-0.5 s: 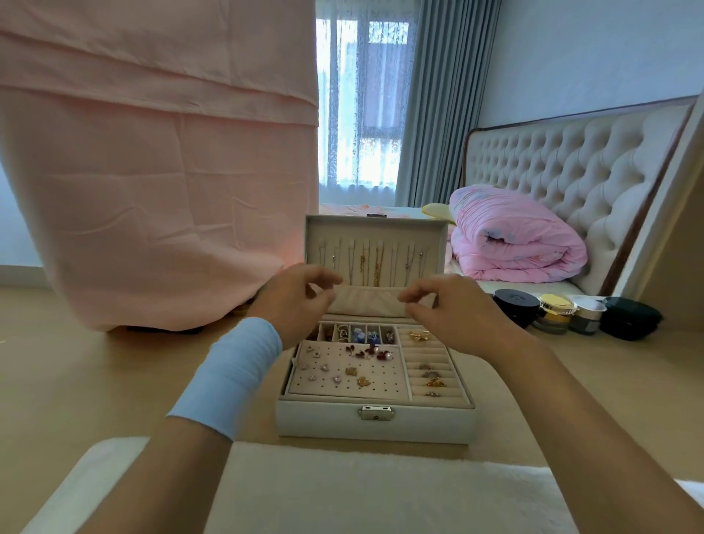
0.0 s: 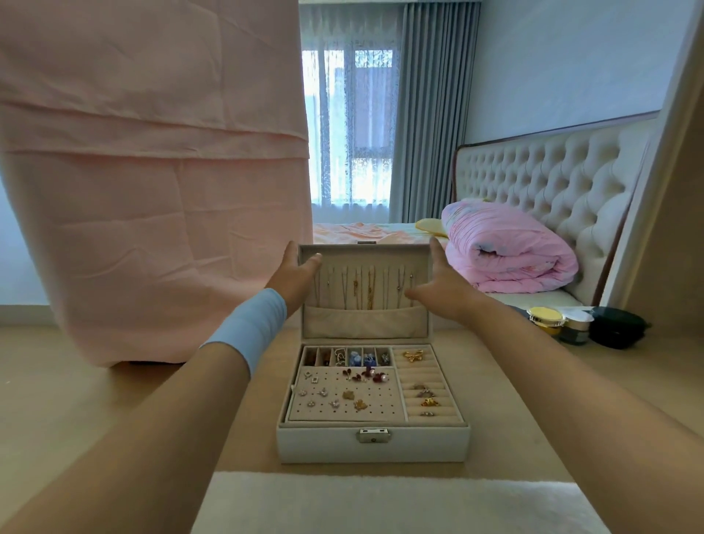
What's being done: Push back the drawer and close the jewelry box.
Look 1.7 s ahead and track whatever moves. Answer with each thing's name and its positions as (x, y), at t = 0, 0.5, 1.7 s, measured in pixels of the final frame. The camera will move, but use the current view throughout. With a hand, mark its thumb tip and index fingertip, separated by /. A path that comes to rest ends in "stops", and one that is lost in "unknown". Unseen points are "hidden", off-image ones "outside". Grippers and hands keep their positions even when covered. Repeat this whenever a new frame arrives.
white jewelry box with hinged lid: (370, 369) (372, 380) (340, 369)
left hand: (319, 253)/(297, 240) (295, 296)/(299, 275) (290, 388)/(285, 357)
right hand: (412, 294)/(432, 235) (442, 295)/(432, 280) (394, 395)/(391, 350)

